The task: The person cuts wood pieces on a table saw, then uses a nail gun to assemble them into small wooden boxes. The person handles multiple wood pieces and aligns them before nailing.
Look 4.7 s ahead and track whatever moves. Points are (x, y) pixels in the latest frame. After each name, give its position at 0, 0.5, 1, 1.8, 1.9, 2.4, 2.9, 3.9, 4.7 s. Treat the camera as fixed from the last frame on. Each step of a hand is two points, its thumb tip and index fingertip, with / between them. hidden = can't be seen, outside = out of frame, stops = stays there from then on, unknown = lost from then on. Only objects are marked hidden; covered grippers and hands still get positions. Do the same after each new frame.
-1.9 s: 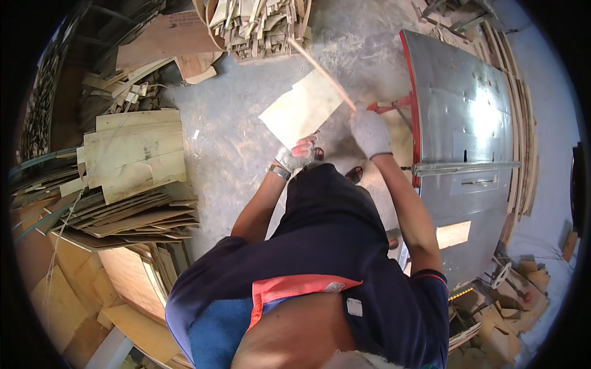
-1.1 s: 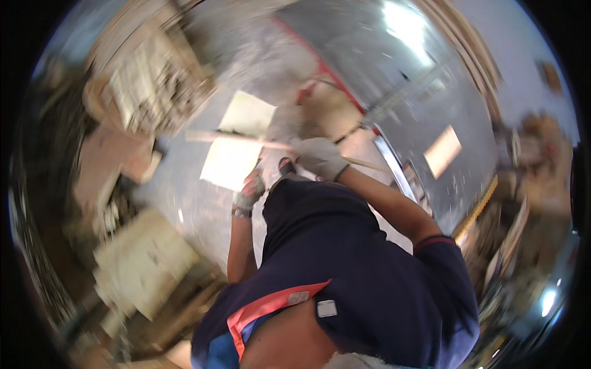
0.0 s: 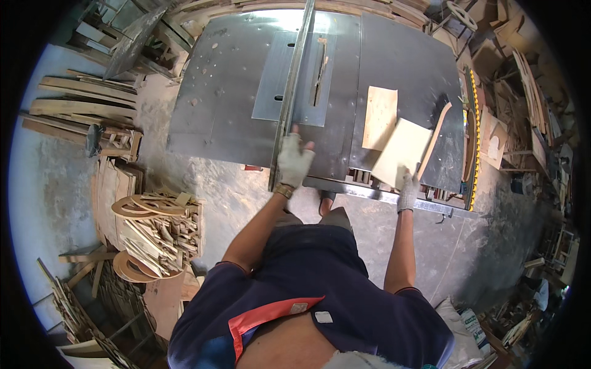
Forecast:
long metal rip fence: (291, 88) (289, 88) (278, 97) (283, 101) (283, 100) (280, 105) (279, 119) stops
left hand: (311, 146)/(296, 127) (245, 129)/(244, 117) (257, 93)/(254, 80) (271, 88)/(268, 74) (270, 89)/(268, 75) (269, 93)/(267, 79) (280, 104)/(269, 85) stops
right hand: (405, 169)/(406, 169) (243, 162)/(265, 148) (236, 178)/(255, 162) (252, 158)/(268, 139) (252, 157)/(267, 137) (250, 160)/(265, 141) (256, 159)/(270, 140) stops

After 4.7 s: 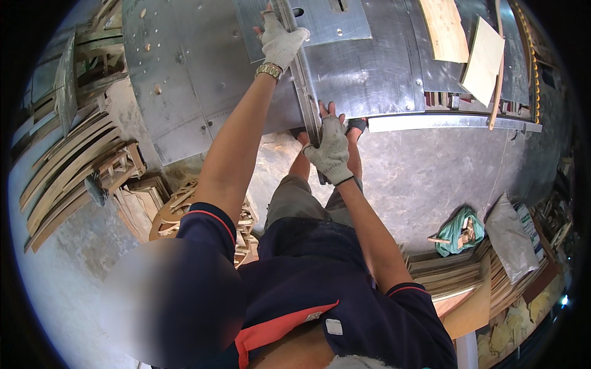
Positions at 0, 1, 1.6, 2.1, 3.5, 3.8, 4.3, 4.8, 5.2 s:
long metal rip fence: (296, 57) (273, 3) (275, 10) (282, 27) (305, 10) stops
left hand: (301, 34)/(263, 7) (297, 26)/(260, 0) (297, 31)/(260, 3) (297, 29)/(260, 5) (285, 70)/(274, 46) (289, 73)/(282, 48) stops
right hand: (311, 144)/(324, 102) (289, 144)/(319, 105) (289, 150)/(319, 109) (315, 159)/(331, 129) (353, 83)/(343, 82) (349, 86)/(341, 83) (351, 90)/(343, 86) (355, 90)/(348, 87) (356, 90)/(349, 86)

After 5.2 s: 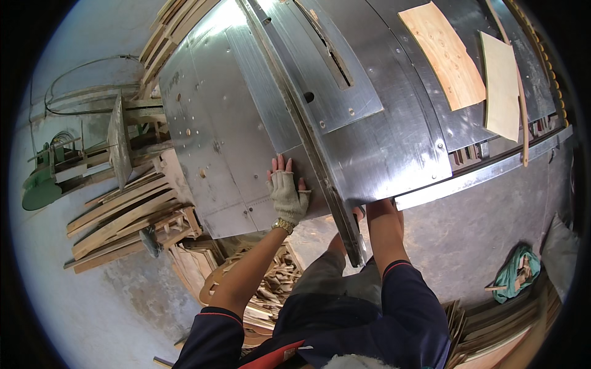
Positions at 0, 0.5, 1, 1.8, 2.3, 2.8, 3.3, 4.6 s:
tan wood-grain board: (444, 55) (444, 55) (444, 55) (416, 101) (349, 131) (332, 99) (317, 76) (286, 18)
left hand: (300, 180)/(288, 158) (300, 182)/(287, 160) (276, 204)/(251, 197) (452, 213)/(439, 190) (379, 258)/(353, 238) (336, 183)/(310, 154) (323, 147)/(293, 116) (286, 52)/(273, 40)
right hand: (378, 167)/(371, 164) (398, 175)/(393, 171) (500, 145)/(510, 129) (475, 208)/(477, 179) (399, 217)/(396, 202) (395, 185)/(391, 149) (419, 180)/(418, 147) (425, 139)/(417, 111)

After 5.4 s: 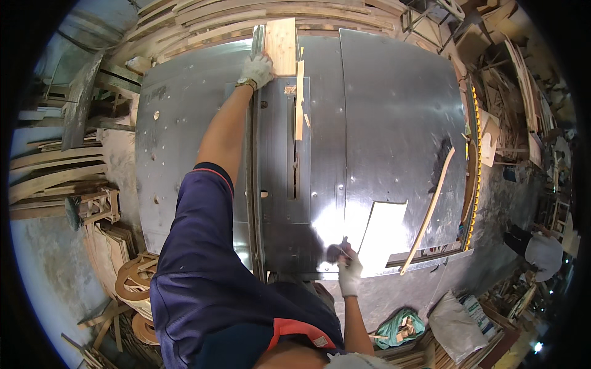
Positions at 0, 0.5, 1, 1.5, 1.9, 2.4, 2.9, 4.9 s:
pale cream plywood panel: (381, 237) (381, 233) (363, 227) (290, 234) (281, 222) (287, 212) (288, 235) (282, 188)
tan wood-grain board: (281, 47) (275, 29) (190, 156) (191, 193) stops
left hand: (274, 74)/(270, 60) (265, 45)/(262, 38) (186, 206)/(195, 196) (283, 314)/(275, 305) (270, 290)/(266, 278) (274, 280)/(270, 266) (257, 265)/(250, 252) (277, 255)/(270, 237)
right hand: (340, 258)/(346, 247) (363, 255)/(377, 255) (374, 279)/(370, 274) (305, 297)/(307, 286) (292, 295)/(297, 281) (298, 279)/(299, 270) (305, 300)/(299, 298) (314, 281)/(326, 261)

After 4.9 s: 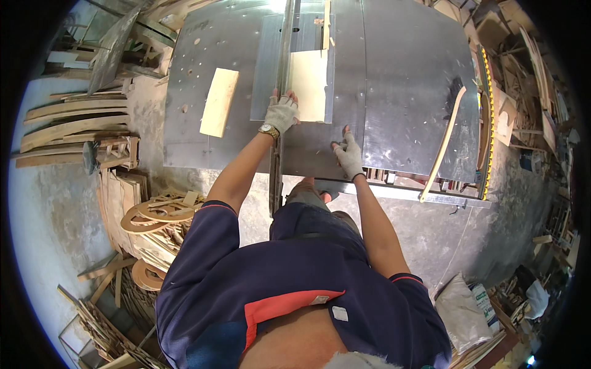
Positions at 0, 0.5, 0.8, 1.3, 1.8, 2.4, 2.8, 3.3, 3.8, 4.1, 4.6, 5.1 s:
pale cream plywood panel: (307, 86) (308, 67) (308, 58) (310, 53) (311, 58) (313, 50) (312, 43) (312, 12) outside outside outside outside
thin tan offcut strip: (326, 24) (326, 24) (326, 24) (326, 24) outside outside outside (333, 3) (351, 10) (372, 16) (355, 14) (384, 66)
thin pale offcut strip: hidden hidden hidden hidden (311, 1) (311, 1) (311, 1) (311, 1) outside (332, 3) (335, 11) (355, 46)
left hand: (299, 120)/(294, 101) (299, 94)/(299, 76) (300, 76)/(301, 63) (298, 65)/(297, 46) (290, 51)/(291, 38) (292, 46)/(293, 32) (293, 42)/(292, 29) (298, 17)/(297, 3) outside outside outside outside
right hand: (334, 146)/(346, 127) (339, 141)/(350, 122) (347, 132)/(357, 115) (375, 19)/(380, 22) outside outside outside (335, 0)/outside (351, 7)/(351, 7) (368, 14)/(368, 10) (358, 13)/(356, 7) (382, 63)/(385, 54)

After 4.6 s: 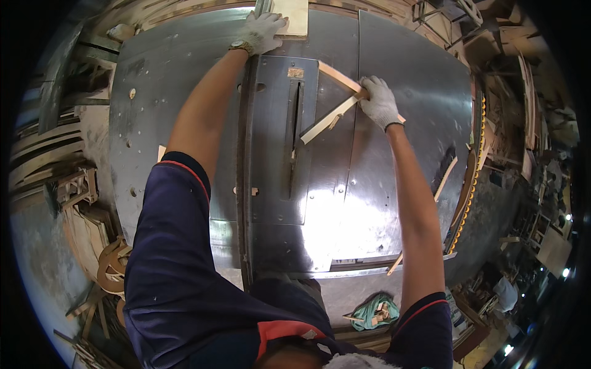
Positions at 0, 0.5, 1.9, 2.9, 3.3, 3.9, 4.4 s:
pale cream plywood panel: (290, 16) (251, 13) (177, 188) (177, 188) (171, 181) (168, 169) (166, 168)
thin tan offcut strip: (356, 89) (379, 178) (230, 337) hidden hidden hidden hidden
thin pale offcut strip: (332, 117) (352, 185) outside hidden hidden hidden hidden
left hand: (275, 37)/(284, 20) (220, 45)/(222, 42) outside (109, 261)/(97, 245) (179, 259)/(149, 247) (204, 232)/(180, 222) (198, 233)/(175, 223)
right hand: (365, 98)/(363, 83) (381, 195)/(388, 179) outside/(209, 367) (235, 342)/(241, 336) (263, 292)/(259, 285) (281, 244)/(278, 240) (284, 247)/(281, 243)

